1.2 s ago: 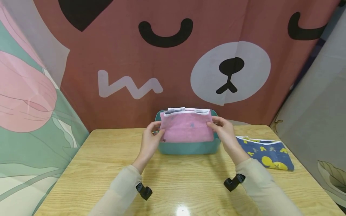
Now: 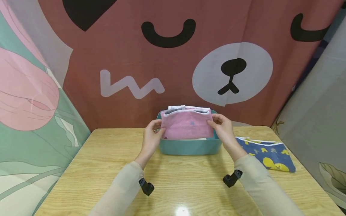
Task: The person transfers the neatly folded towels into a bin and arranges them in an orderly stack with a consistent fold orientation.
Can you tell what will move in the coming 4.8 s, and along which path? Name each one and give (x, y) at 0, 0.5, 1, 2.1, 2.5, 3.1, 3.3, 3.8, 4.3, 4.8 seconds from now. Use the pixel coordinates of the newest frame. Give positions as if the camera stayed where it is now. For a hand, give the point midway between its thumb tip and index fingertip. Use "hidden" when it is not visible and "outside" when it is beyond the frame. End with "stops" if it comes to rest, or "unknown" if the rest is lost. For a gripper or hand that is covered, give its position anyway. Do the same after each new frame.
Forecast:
folded pink towel: (187, 124) (187, 125) (186, 127) (187, 129) (187, 130) (188, 134) stops
left hand: (166, 125) (166, 124) (166, 126) (169, 129) (169, 130) (171, 131) (175, 132) (181, 137) (186, 144) (199, 151)
right hand: (210, 118) (210, 120) (208, 122) (209, 130) (209, 130) (209, 131) (209, 132) (214, 138) (224, 143) (238, 148)

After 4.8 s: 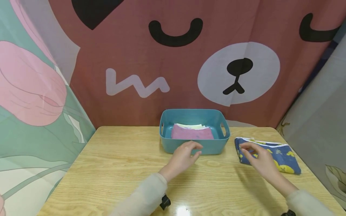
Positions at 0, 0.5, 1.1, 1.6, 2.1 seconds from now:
left hand: (204, 151) (213, 155) (222, 160) (234, 163) (242, 157)
right hand: (242, 149) (260, 152) (278, 153) (287, 153) (293, 152)

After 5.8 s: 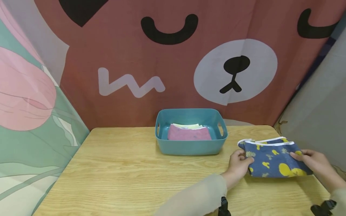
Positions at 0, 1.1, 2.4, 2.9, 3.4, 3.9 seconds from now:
folded blue towel with yellow pattern: (275, 158) (274, 163) (245, 171) (231, 171) (219, 168) (211, 165)
left hand: (254, 156) (254, 167) (220, 179) (203, 178) (193, 172) (184, 168)
right hand: (299, 152) (296, 152) (267, 161) (255, 164) (244, 163) (236, 162)

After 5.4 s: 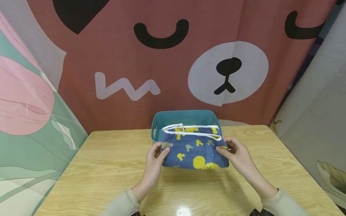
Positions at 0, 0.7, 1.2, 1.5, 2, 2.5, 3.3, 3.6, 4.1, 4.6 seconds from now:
folded blue towel with yellow pattern: (194, 148) (189, 141) (188, 139) (187, 135) (185, 129) (185, 124) (186, 126) (186, 127) (186, 129) (185, 131)
left hand: (169, 147) (164, 141) (162, 139) (162, 136) (161, 130) (162, 125) (163, 126) (164, 128) (164, 129) (165, 130)
right hand: (220, 145) (215, 139) (214, 136) (213, 134) (211, 127) (209, 121) (208, 123) (208, 124) (208, 127) (207, 128)

